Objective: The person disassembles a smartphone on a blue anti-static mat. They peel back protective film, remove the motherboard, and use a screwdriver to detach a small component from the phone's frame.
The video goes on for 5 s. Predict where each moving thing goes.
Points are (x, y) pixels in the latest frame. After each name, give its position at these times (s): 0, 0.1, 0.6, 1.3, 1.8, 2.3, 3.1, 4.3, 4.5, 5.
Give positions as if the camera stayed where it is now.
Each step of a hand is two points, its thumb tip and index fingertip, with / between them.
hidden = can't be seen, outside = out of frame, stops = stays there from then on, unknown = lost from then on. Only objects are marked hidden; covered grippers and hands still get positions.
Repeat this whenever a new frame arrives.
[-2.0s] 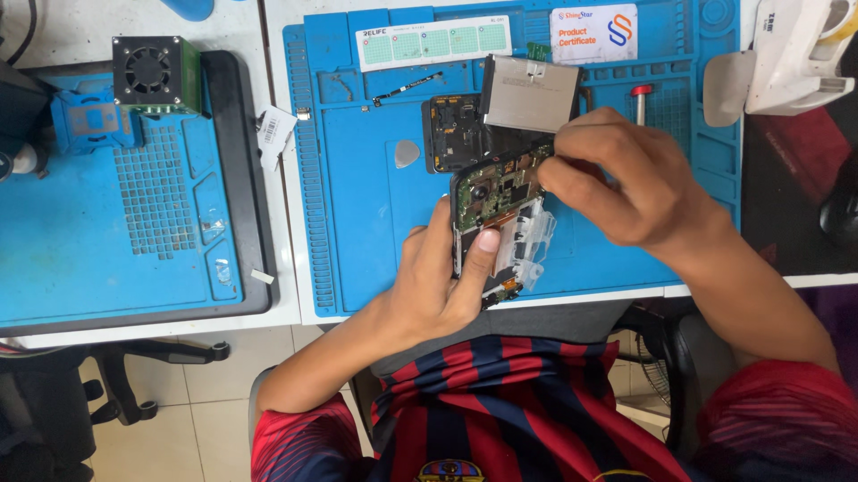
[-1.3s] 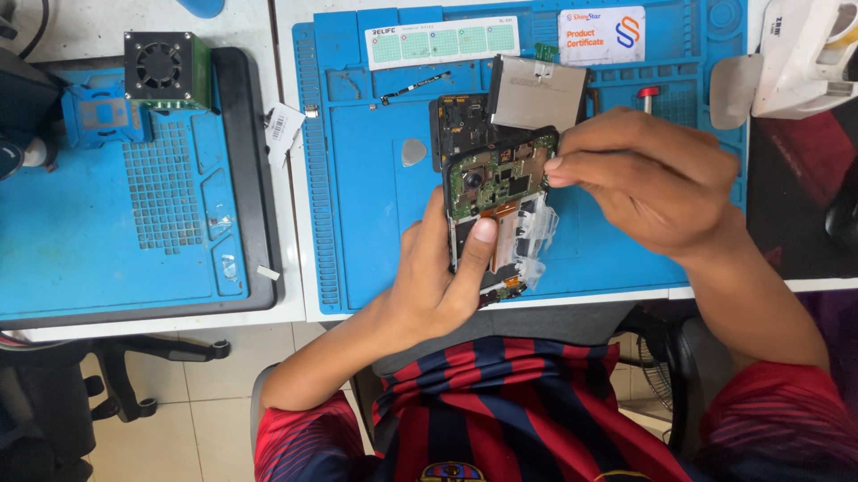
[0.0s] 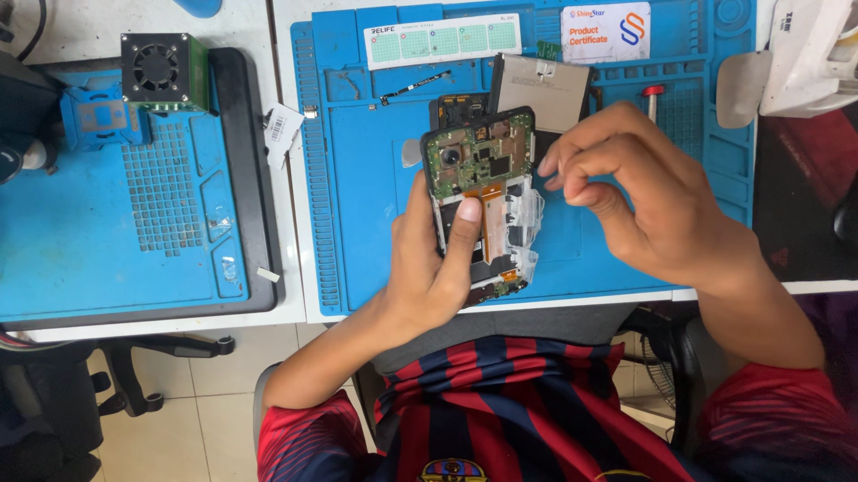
opened smartphone with green motherboard: (483, 204) (479, 204) (487, 209) (500, 205) stops
small rear camera module: (450, 155) (445, 154) (457, 162) (478, 174) (490, 178) (491, 180) (478, 173) (498, 177) (494, 173) (485, 170)
left hand: (470, 203)/(468, 166) (467, 202)/(469, 163) (474, 211)/(473, 168) (496, 224)/(488, 184) (502, 227)/(495, 187) (501, 227)/(493, 187) (496, 225)/(488, 184) (509, 228)/(497, 190) stops
right hand: (562, 190)/(575, 185) (566, 193)/(578, 187) (535, 216)/(560, 185) (531, 193)/(519, 185) (527, 188)/(528, 183) (532, 190)/(531, 186) (519, 202)/(521, 194) (523, 194)/(524, 192) (520, 201)/(521, 196) (513, 208)/(509, 202)

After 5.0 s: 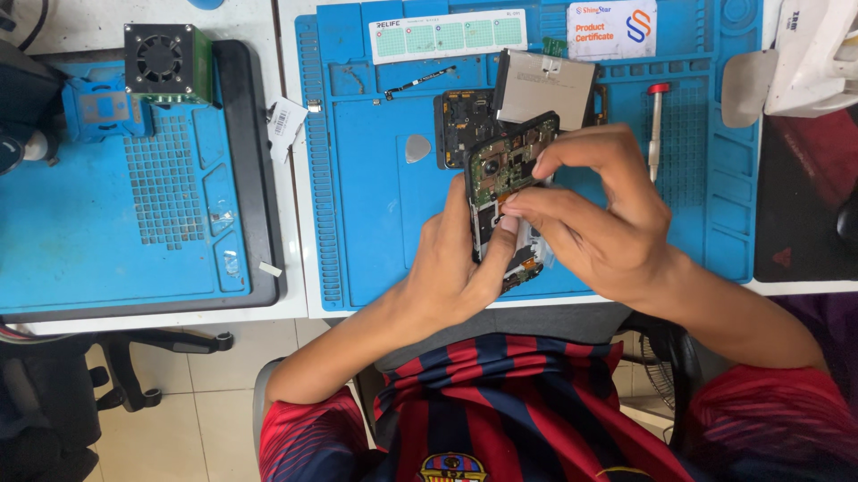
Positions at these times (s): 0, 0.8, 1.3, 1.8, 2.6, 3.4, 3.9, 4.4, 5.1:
opened smartphone with green motherboard: (504, 198) (508, 190) (520, 199) (519, 202) (531, 203) (538, 204) (535, 206) (464, 181) (449, 182)
small rear camera module: (489, 166) hidden hidden hidden hidden hidden hidden (406, 158) (394, 136)
left hand: (509, 221)/(497, 183) (519, 226)/(498, 169) (534, 241)/(506, 178) (534, 245)/(498, 187) (547, 258)/(518, 180) (552, 256)/(521, 183) (555, 255)/(517, 187) (462, 196)/(434, 156) (440, 184)/(426, 137)
right hand: (517, 204)/(513, 198) (514, 215)/(520, 192) (515, 234)/(528, 218) (506, 236)/(521, 220) (517, 244)/(530, 232) (524, 248)/(535, 229) (520, 255)/(538, 235) (579, 151)/(597, 137) (577, 120)/(576, 108)

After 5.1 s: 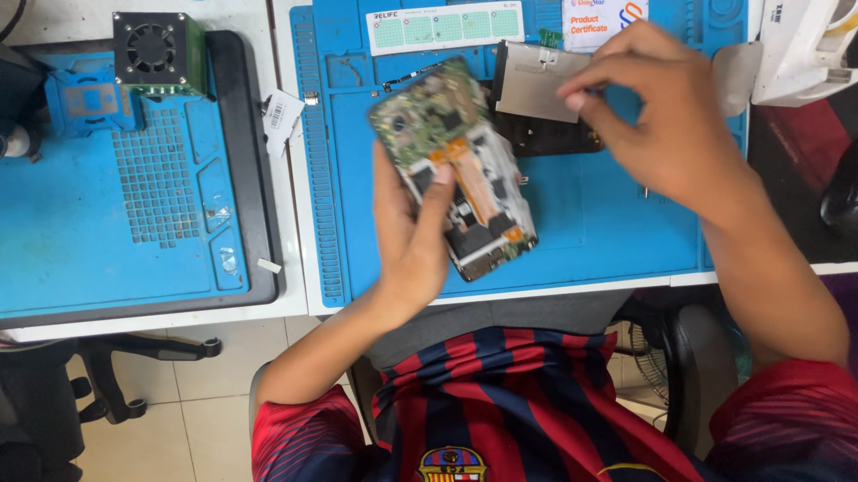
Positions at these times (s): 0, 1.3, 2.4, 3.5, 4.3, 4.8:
opened smartphone with green motherboard: (453, 169) (516, 198) (514, 191) (515, 191) (514, 195) (314, 163)
small rear camera module: (398, 123) hidden hidden hidden hidden (220, 106)
left hand: (446, 170)/(430, 125) (515, 208)/(510, 163) (512, 207)/(504, 168) (511, 207)/(506, 161) (516, 210)/(507, 168) (303, 169)/(283, 115)
right hand: (576, 109)/(575, 97) (536, 168)/(535, 157) (515, 178)/(522, 153) (520, 178)/(521, 158) (516, 180)/(535, 154) (478, 128)/(470, 105)

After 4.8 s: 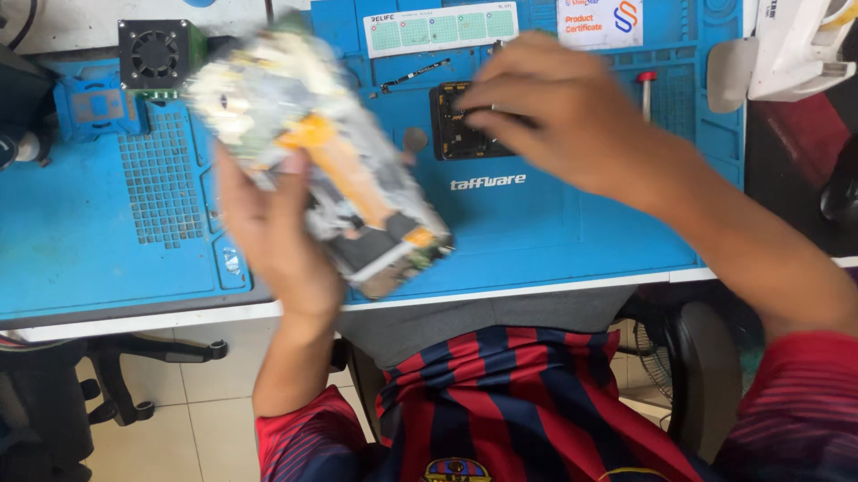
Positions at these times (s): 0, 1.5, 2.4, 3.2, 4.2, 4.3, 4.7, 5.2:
opened smartphone with green motherboard: (322, 158) (499, 207) (499, 198) (511, 214) stops
gray plastic pry pick: (414, 139) (488, 187) (489, 190) (501, 187) (503, 171) (506, 171) (504, 177) (501, 176)
small rear camera module: (231, 102) (478, 166) (489, 170) (493, 183) (498, 171) (501, 169) (500, 174) (496, 173)
left hand: (311, 163)/(292, 111) (483, 204)/(473, 117) (500, 203)/(489, 128) (507, 215)/(499, 142) (507, 209)/(501, 131) (508, 209)/(504, 130) (503, 211)/(501, 138) (502, 209)/(499, 139)
right hand: (483, 126)/(475, 103) (504, 198)/(520, 192) (504, 197)/(515, 189) (512, 203)/(522, 185) (512, 183)/(514, 160) (510, 182)/(514, 161) (502, 199)/(513, 176) (497, 203)/(506, 178)

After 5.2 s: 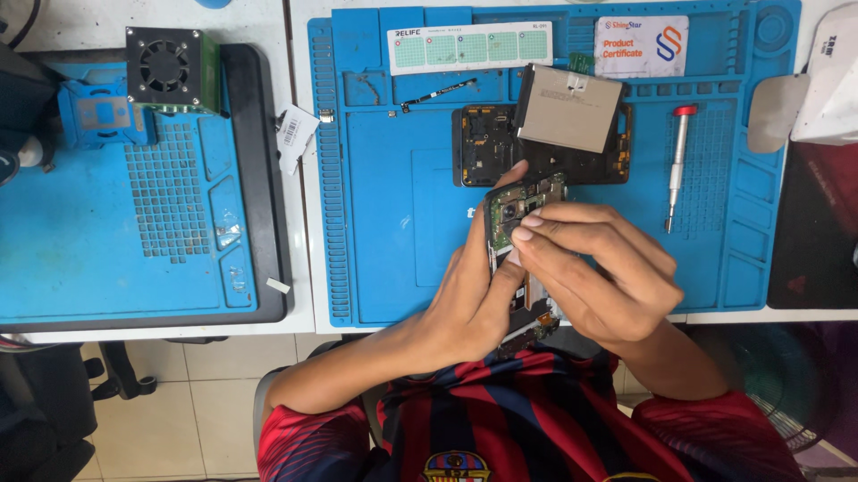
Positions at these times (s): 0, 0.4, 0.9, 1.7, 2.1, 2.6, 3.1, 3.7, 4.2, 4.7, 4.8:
opened smartphone with green motherboard: (526, 257) (531, 259) (537, 273) (533, 265) (537, 267) (537, 266) (539, 268) (538, 269) (534, 267) stops
gray plastic pry pick: (516, 230) (570, 237) (585, 250) (530, 252) hidden hidden hidden hidden hidden hidden hidden
small rear camera module: (509, 210) (502, 209) (509, 243) hidden hidden hidden hidden hidden hidden hidden hidden
left hand: (513, 248)/(516, 175) (514, 250)/(527, 203) (518, 273)/(539, 230) (524, 272)/(540, 214) (526, 267)/(541, 211) (524, 268)/(541, 214) (529, 269)/(542, 211) (526, 269)/(545, 219) (523, 259)/(535, 215) stops
right hand: (508, 247)/(522, 229) (571, 239)/(586, 237) (585, 277)/(601, 243) (555, 275)/(547, 243) (556, 241)/(541, 216) (557, 236)/(543, 217) (557, 235)/(547, 217) (557, 233)/(535, 208) (550, 249)/(508, 216) (543, 249)/(538, 225) (548, 241)/(545, 218)

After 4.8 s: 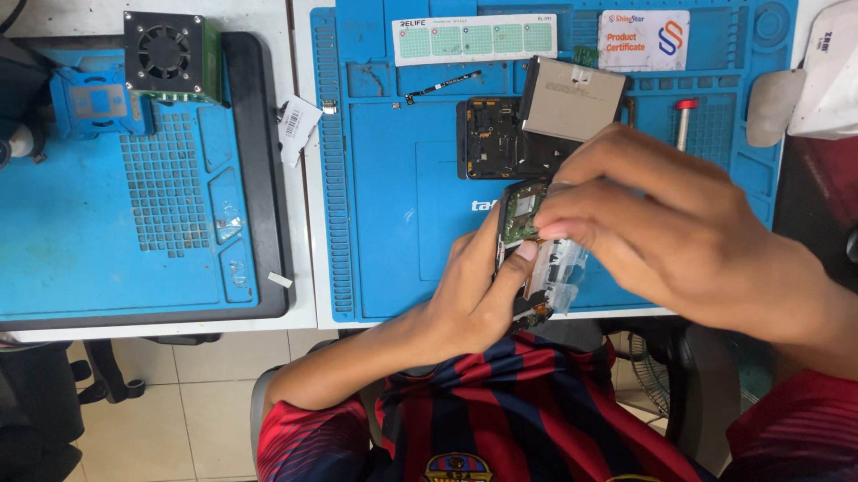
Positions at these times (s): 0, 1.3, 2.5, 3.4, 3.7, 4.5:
opened smartphone with green motherboard: (536, 254) (507, 242) (553, 276) (557, 275) (552, 269) (540, 264)
left hand: (524, 244)/(542, 200) (457, 239)/(528, 222) (482, 251)/(566, 250) (520, 267)/(569, 246) (555, 255)/(572, 244) (542, 251)/(571, 240)
right hand: (557, 229)/(555, 206) (564, 235)/(563, 220) (568, 226)/(559, 213) (594, 271)/(613, 241) (589, 262)/(611, 213) (591, 240)/(594, 228)

